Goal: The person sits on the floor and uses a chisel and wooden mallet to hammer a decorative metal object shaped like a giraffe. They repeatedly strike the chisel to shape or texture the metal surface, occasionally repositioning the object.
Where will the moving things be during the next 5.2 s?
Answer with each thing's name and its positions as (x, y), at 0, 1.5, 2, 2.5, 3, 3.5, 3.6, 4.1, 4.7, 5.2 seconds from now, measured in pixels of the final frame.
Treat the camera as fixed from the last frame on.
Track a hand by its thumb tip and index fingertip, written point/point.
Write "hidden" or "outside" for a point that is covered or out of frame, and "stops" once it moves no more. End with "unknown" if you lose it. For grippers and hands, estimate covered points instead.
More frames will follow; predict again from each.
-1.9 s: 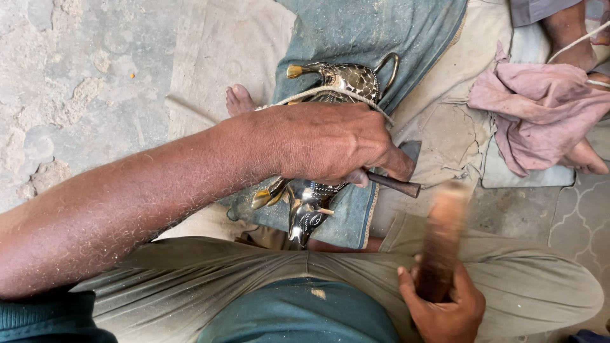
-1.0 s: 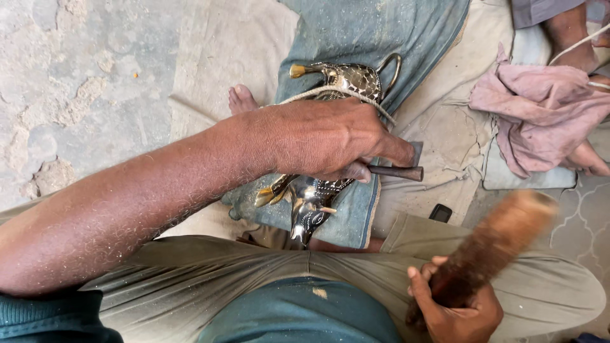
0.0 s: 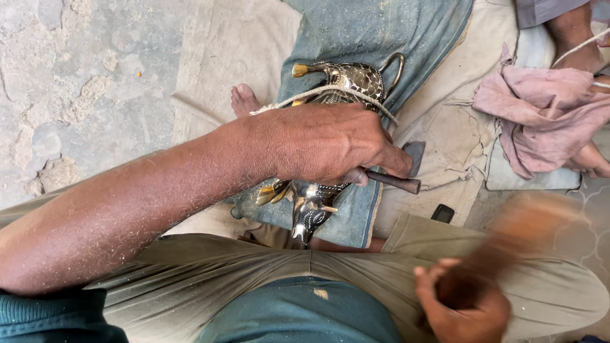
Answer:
wooden mallet stick: (498, 253) (511, 233) (458, 241) (462, 240) (477, 245) (452, 234) (508, 260) (512, 256) (512, 247) (507, 254)
metal chisel: (381, 178) (368, 186) (368, 189) (368, 191) (367, 193) (366, 192) stops
left hand: (367, 194)/(414, 177) (355, 187)/(387, 174) (354, 189)/(391, 179) (355, 179)/(394, 182) (355, 190)/(392, 186) (354, 178)/(388, 181) (352, 181)/(392, 183) (351, 186)/(388, 179) (350, 198)/(387, 180) (351, 196)/(388, 182)
right hand: (420, 273)/(440, 266) (421, 269)/(444, 252) (421, 268)/(449, 240) (418, 263)/(443, 249) (418, 261)/(442, 254) (419, 266)/(441, 250) (433, 255)/(449, 255) (432, 258)/(446, 261) (428, 257)/(449, 256) (428, 266)/(450, 262)

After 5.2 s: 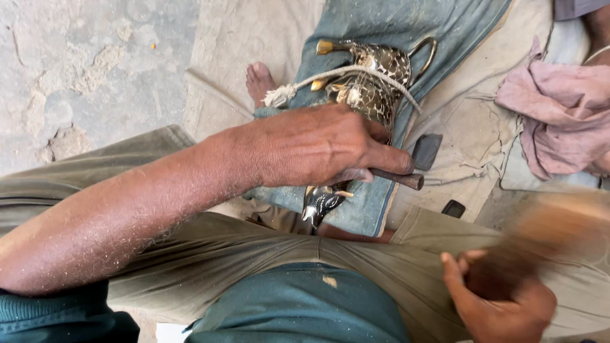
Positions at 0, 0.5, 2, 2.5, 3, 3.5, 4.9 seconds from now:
wooden mallet stick: (529, 250) (525, 250) (380, 243) (387, 238) (454, 242) (493, 193) (387, 264)
metal chisel: (385, 174) (389, 172) (293, 56) (307, 59) (412, 139) (422, 150) (284, 41)
left hand: (373, 176)/(413, 164) (382, 183)/(416, 161) (305, 90)/(290, 69) (316, 95)/(310, 76) (405, 154)/(432, 123) (411, 156)/(440, 131) (304, 33)/(309, 20)
right hand: (442, 257)/(466, 254) (445, 270)/(470, 248) (402, 266)/(422, 245) (401, 264)/(422, 236) (421, 261)/(434, 247) (461, 240)/(507, 203) (394, 243)/(417, 206)

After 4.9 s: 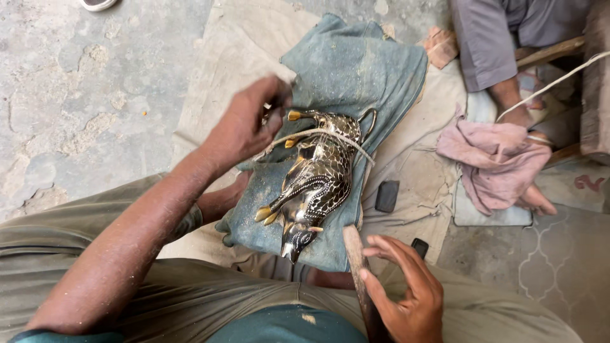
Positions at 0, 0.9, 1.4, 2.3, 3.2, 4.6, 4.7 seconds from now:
wooden mallet stick: (362, 281) (362, 281) (362, 281) (483, 200) (472, 169) (368, 288) (368, 288)
metal chisel: (267, 114) (284, 149) (296, 140) (360, 172) (350, 166) (270, 199) (272, 198)
white knotted rope: (317, 131) (327, 131) (312, 149) (312, 149) (312, 149) (322, 149) (327, 154)
left hand: (282, 109)/(286, 100) (300, 155)/(301, 132) (291, 159)/(308, 139) (355, 193)/(355, 171) (350, 186)/(334, 171) (288, 193)/(286, 182) (287, 197)/(286, 183)
right hand: (366, 273)/(380, 237) (366, 169)/(370, 152) (358, 238)/(363, 231) (486, 256)/(505, 199) (502, 217)/(485, 182) (361, 162)/(363, 146) (362, 160)/(362, 148)

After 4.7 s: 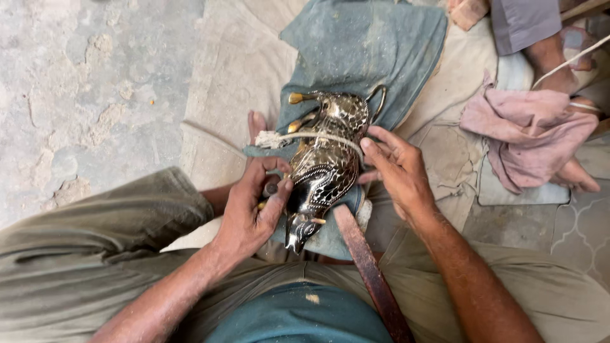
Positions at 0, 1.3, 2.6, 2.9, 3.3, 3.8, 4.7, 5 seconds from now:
wooden mallet stick: (373, 272) (373, 272) (373, 272) (373, 272) (369, 243) (446, 178) (431, 122) (434, 122)
metal chisel: (271, 189) hidden hidden (282, 223) (274, 213) (283, 104) (336, 117) (337, 116)
engraved metal animal figurine: (327, 167) (356, 157) (308, 155) (327, 155) (327, 151) (329, 144) stops
white knotted rope: (319, 134) (319, 134) (305, 136) (314, 109) stops
left hand: (287, 186)/(285, 171) (394, 247)/(382, 242) (281, 237)/(259, 185) (297, 224)/(281, 173) (274, 221)/(274, 168) (282, 126)/(283, 119) (331, 145)/(342, 103) (332, 140)/(348, 100)
right hand: (369, 143)/(371, 128) (462, 123)/(451, 99) (379, 131)/(380, 138) (381, 200)/(385, 209) (366, 269)/(391, 253) (432, 208)/(430, 182) (440, 169)/(443, 144) (450, 171)/(445, 144)

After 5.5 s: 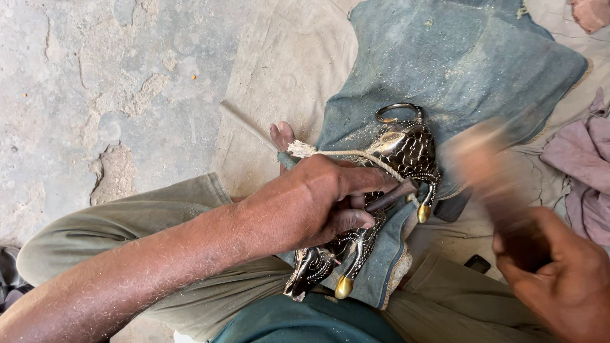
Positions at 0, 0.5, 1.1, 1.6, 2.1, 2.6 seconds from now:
wooden mallet stick: (499, 198) (492, 203) (557, 199) (555, 235) (553, 185) (486, 188)
left hand: (376, 229)/(413, 182) (378, 230)/(415, 182) (368, 225)/(394, 180) (363, 226)/(393, 181) (366, 223)/(395, 179) (371, 229)/(402, 186)
right hand: (495, 251)/(499, 224) (497, 254)/(496, 223) (500, 251)/(515, 219) (507, 237)/(528, 209) (497, 238)/(514, 207) (494, 243)/(497, 211)

